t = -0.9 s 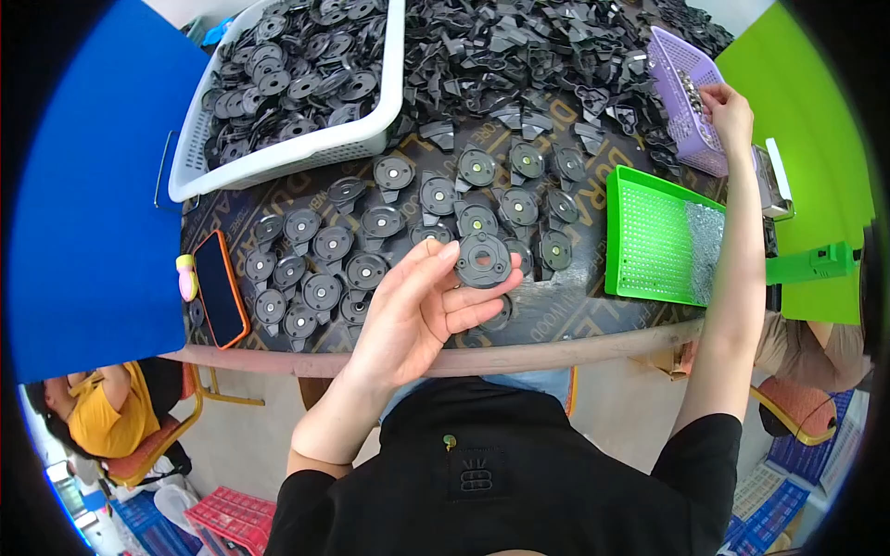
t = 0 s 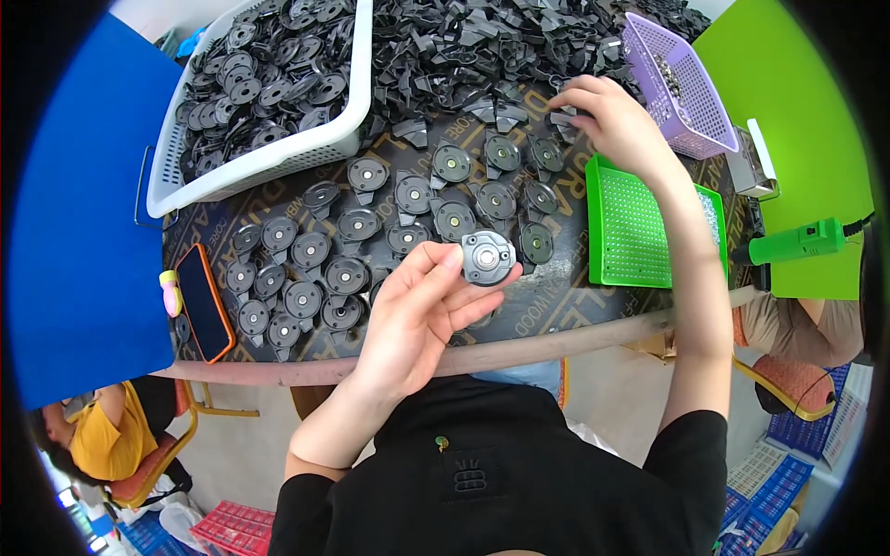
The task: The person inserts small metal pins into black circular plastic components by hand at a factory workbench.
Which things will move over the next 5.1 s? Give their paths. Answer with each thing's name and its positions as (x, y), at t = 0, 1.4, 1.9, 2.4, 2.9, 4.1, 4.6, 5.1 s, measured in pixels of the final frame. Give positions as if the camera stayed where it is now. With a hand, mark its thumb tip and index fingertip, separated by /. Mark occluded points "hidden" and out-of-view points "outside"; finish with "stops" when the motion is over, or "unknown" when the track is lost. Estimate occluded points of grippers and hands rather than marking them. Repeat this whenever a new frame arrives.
black circular plastic disc: (485, 259) (468, 246) (477, 249) (474, 240) (476, 239) (485, 273) (488, 284) (553, 326)
small metal pin: (485, 257) (465, 239) (475, 242) (477, 233) (479, 233) hidden hidden hidden
left hand: (447, 249)/(469, 256) (412, 232)/(484, 229) (419, 233)/(492, 230) (433, 230)/(457, 226) (433, 230)/(461, 228) (456, 261)/(473, 273) (463, 267)/(475, 283) (533, 352)/(555, 328)
right hand: (573, 118)/(554, 106) (597, 140)/(562, 113) (589, 136)/(565, 102) (506, 242)/(497, 225) (516, 227)/(501, 201) (545, 288)/(503, 254) (549, 299)/(509, 272) (780, 218)/(824, 263)

